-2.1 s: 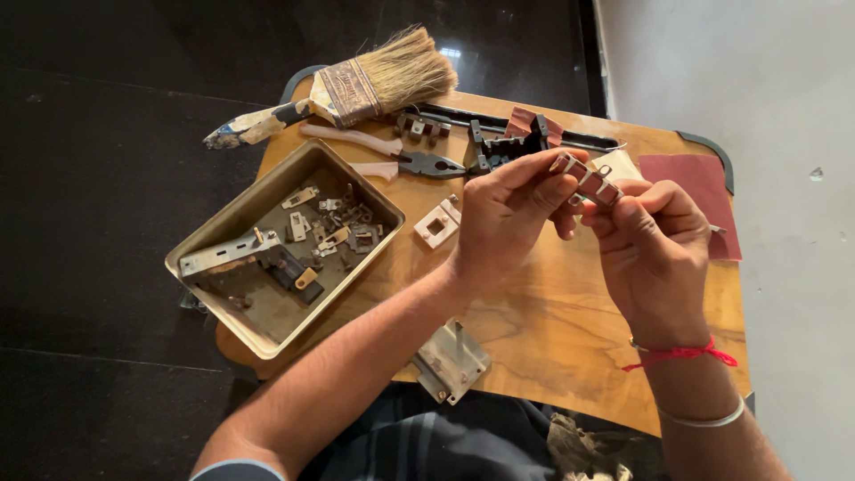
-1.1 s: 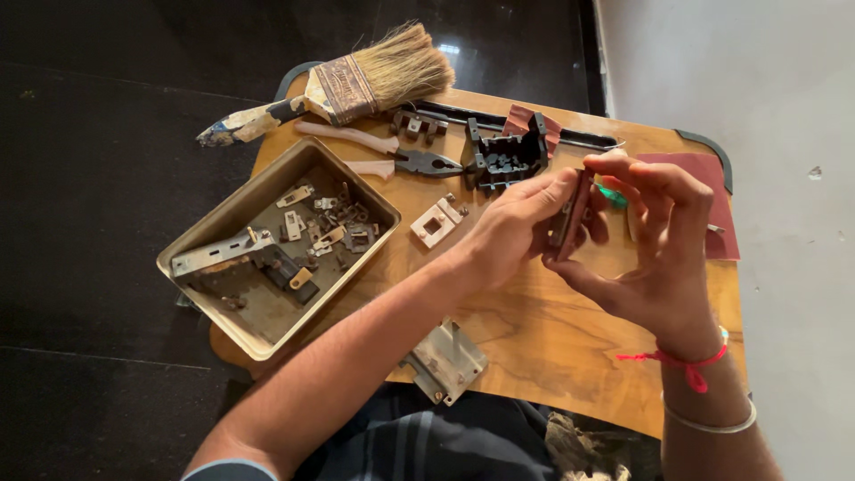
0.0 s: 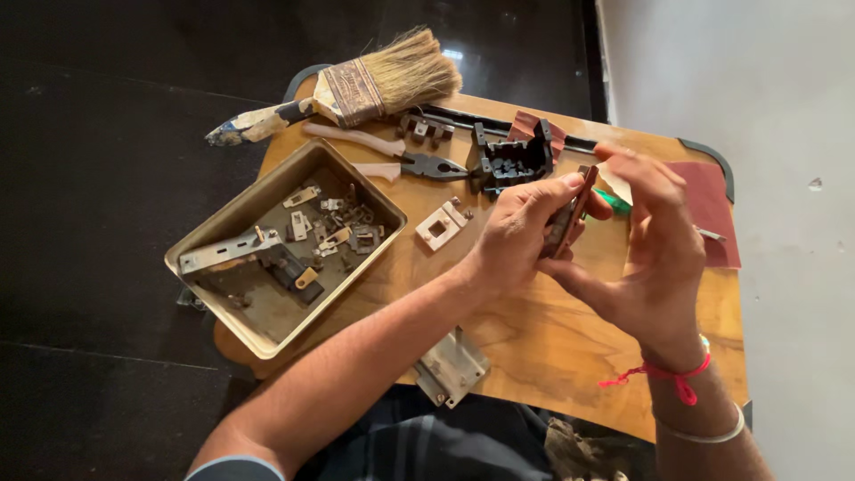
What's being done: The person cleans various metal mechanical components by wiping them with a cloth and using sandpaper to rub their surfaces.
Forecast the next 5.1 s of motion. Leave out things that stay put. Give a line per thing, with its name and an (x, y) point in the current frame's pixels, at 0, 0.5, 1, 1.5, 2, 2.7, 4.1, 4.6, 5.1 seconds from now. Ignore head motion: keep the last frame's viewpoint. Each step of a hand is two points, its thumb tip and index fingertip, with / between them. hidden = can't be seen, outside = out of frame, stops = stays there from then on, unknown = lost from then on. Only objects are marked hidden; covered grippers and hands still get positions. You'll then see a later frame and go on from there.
brown slotted block with metal contacts: (562, 218) (566, 219) (561, 216) (563, 216) (563, 221) (563, 221) (557, 197) (543, 177) (607, 239)
narrow red sandpaper strip: (576, 214) (580, 211) (577, 207) (581, 205) (582, 212) (582, 213) (556, 207) (546, 257) (758, 211)
left hand: (568, 177)/(594, 212) (573, 175)/(595, 220) (567, 177)/(586, 219) (567, 180)/(585, 222) (572, 185)/(584, 229) (572, 180)/(590, 222) (534, 162)/(584, 188) (509, 152)/(573, 157) (594, 256)/(613, 226)
right hand: (541, 264)/(608, 174) (552, 259)/(590, 192) (548, 263)/(635, 218) (554, 258)/(638, 219) (557, 268)/(638, 225) (551, 272)/(636, 231) (548, 253)/(593, 279) (592, 273)/(638, 320) (820, 265)/(812, 278)

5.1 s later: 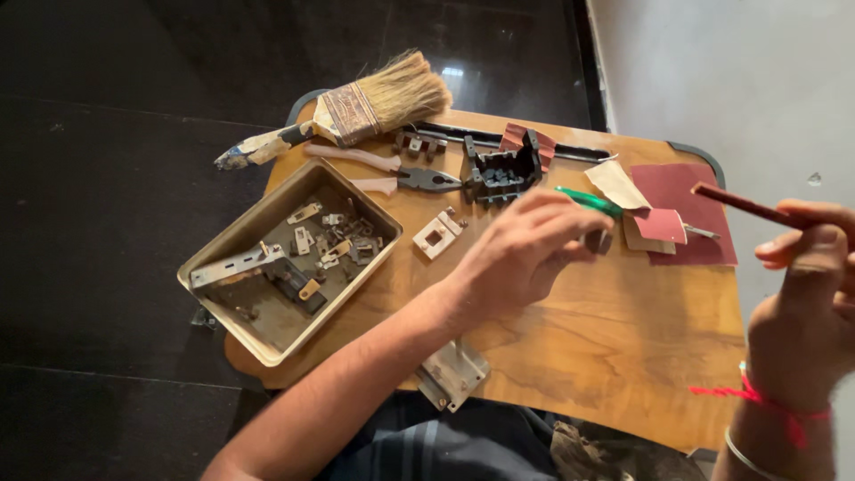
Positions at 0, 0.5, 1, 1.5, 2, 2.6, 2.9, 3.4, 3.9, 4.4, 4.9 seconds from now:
brown slotted block with metal contacts: (597, 239) (555, 236) (542, 215) (549, 226) (554, 232) (572, 279) (583, 277) (539, 241) (531, 249) (533, 254) (535, 260)
narrow red sandpaper strip: (751, 207) (707, 254) (694, 259) hidden hidden hidden hidden hidden hidden hidden hidden
dirty grey-beige cloth: (590, 454) (590, 454) (590, 454) (590, 454) (586, 466) (617, 357) (638, 333) (615, 375) (606, 384) (602, 384) (612, 384)
left hand: (586, 256)/(602, 226) (547, 251)/(564, 227) (540, 229)/(545, 215) (525, 219)/(555, 205) (529, 220)/(561, 209) (594, 287)/(617, 274) (582, 275)/(599, 260) (538, 233)/(550, 225) (520, 239)/(523, 216) (567, 269)/(577, 239) (609, 307)/(588, 313)
right hand: (814, 258)/(807, 271) (769, 278)/(786, 299) (753, 273)/(776, 297) (679, 407)/(676, 381) outside (628, 226)/(640, 227) (713, 210)/(712, 214) (664, 314)/(663, 281) (639, 294)/(665, 279) (624, 308)/(651, 294) (687, 298)/(685, 291)

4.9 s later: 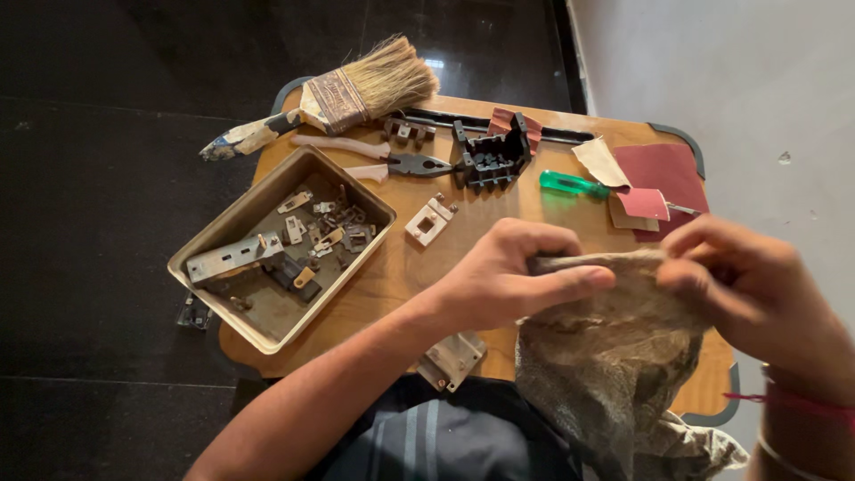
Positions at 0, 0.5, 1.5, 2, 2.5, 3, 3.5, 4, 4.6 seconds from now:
brown slotted block with metal contacts: (523, 244) (526, 250) (526, 250) (526, 250) (527, 247) (524, 245) (523, 244) (526, 242) (541, 252)
dirty grey-beige cloth: (604, 354) (517, 362) (518, 352) (511, 346) (513, 343) (510, 342) (512, 341) (520, 344) (535, 346)
left hand: (596, 285)/(576, 292) (483, 247)/(459, 244) (525, 243)/(546, 225) (500, 246)/(519, 242) (496, 241)/(502, 234) (482, 232)/(486, 225) (487, 230)/(489, 221) (493, 219)/(495, 217) (503, 230)/(506, 224)
right hand: (669, 274)/(667, 268) (559, 356)/(572, 355) (556, 302)/(553, 277) (557, 342)/(536, 311) (557, 317)/(529, 277) (558, 316)/(538, 273) (559, 314)/(539, 272) (559, 313)/(540, 269) (578, 294)/(558, 265)

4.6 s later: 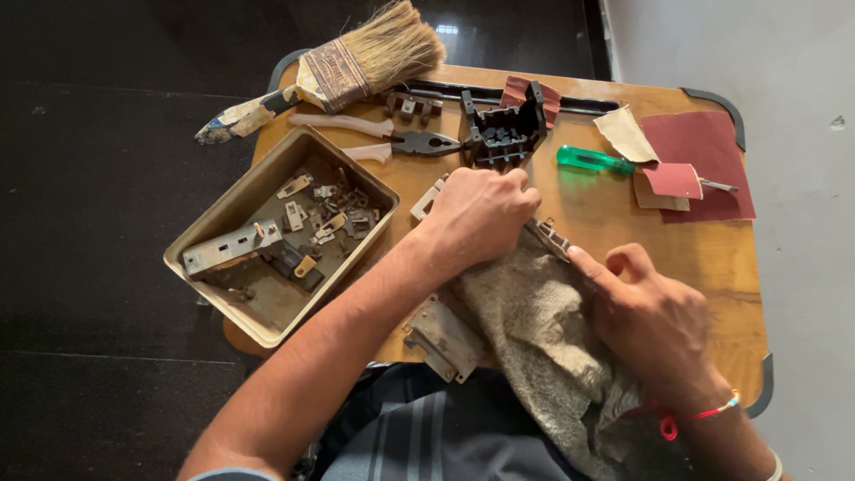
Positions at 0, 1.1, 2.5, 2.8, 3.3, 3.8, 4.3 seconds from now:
brown slotted block with metal contacts: (552, 239) (552, 239) (561, 234) (569, 240) (572, 246) (593, 240) (605, 259)
narrow red sandpaper strip: hidden hidden (667, 344) (676, 327) (660, 339) (643, 352) (647, 350)
dirty grey-beige cloth: (544, 341) (559, 353) (562, 337) (565, 333) (560, 351) (566, 357) (569, 361)
left hand: (512, 214)/(515, 208) (538, 247)/(526, 210) (546, 239)/(547, 216) (551, 248)/(552, 223) (568, 251)/(574, 215) (585, 274)/(580, 222) (597, 287)/(602, 239)
right hand: (592, 284)/(570, 253) (555, 256)/(553, 230) (604, 267)/(604, 272) (622, 254)/(621, 252) (591, 279)/(578, 253) (590, 264)/(583, 241) (631, 240)/(601, 261)

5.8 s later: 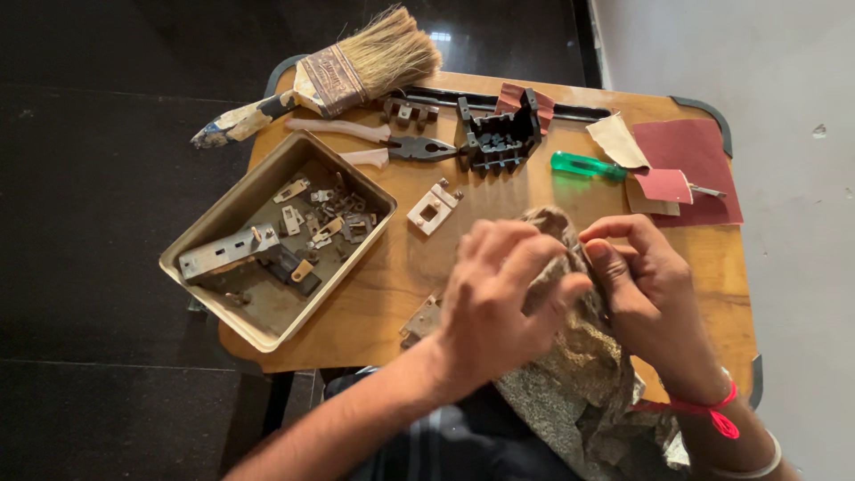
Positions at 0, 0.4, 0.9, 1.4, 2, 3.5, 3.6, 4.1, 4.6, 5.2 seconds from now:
brown slotted block with metal contacts: hidden (584, 262) (601, 242) (593, 248) (655, 220) (678, 244) (678, 243) outside (619, 257) (533, 248)
narrow red sandpaper strip: hidden (629, 349) (626, 347) (642, 335) (664, 319) (702, 341) (700, 340) outside (674, 355) (634, 331)
dirty grey-beige cloth: (572, 347) (569, 334) (574, 332) (570, 347) (558, 325) (551, 338) (557, 340) (613, 440) (600, 411) (600, 411)
left hand: (583, 283)/(558, 248) (566, 268)/(568, 225) (580, 292)/(555, 284) (574, 306)/(560, 307) (571, 366)/(555, 359) (532, 233)/(531, 213) (557, 237)/(555, 223) (764, 479)/(784, 477) (603, 300)/(578, 229) (532, 258)/(527, 245)
right hand: (594, 246)/(586, 236) (601, 255)/(614, 216) (609, 244)/(618, 211) (597, 245)/(609, 212) (675, 215)/(682, 181) (700, 230)/(695, 206) (706, 230)/(698, 205) (838, 280)/(827, 252) (643, 252)/(634, 231) (585, 269)/(592, 273)

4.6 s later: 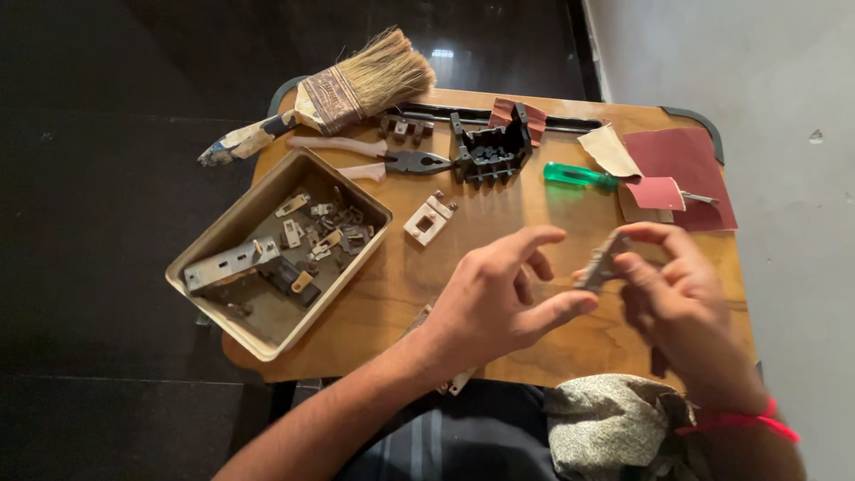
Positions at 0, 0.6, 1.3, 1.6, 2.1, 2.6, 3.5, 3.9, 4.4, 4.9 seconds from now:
brown slotted block with metal contacts: (603, 263) (517, 256) (517, 245) (520, 243) (533, 258) (546, 266) (535, 256) (546, 248) stops
narrow red sandpaper strip: (659, 361) (618, 337) (617, 337) (617, 337) (616, 337) (617, 339) (597, 262) (594, 275) (572, 239) (564, 239)
left hand: (582, 307)/(557, 237) (515, 266)/(512, 254) (520, 255)/(513, 235) (515, 256)/(512, 248) (518, 267)/(529, 243) (538, 290)/(546, 255) (520, 253)/(524, 262) (531, 250)/(532, 256) (549, 246)/(566, 247) (551, 249)/(574, 235)
right hand: (624, 258)/(617, 237) (570, 276)/(577, 280) (569, 271)/(593, 209) (567, 265)/(581, 273) (563, 262)/(568, 230) (577, 255)/(563, 250) (598, 263)/(628, 221) (596, 242)/(604, 237) (575, 248)/(581, 234) (575, 247)/(573, 231)

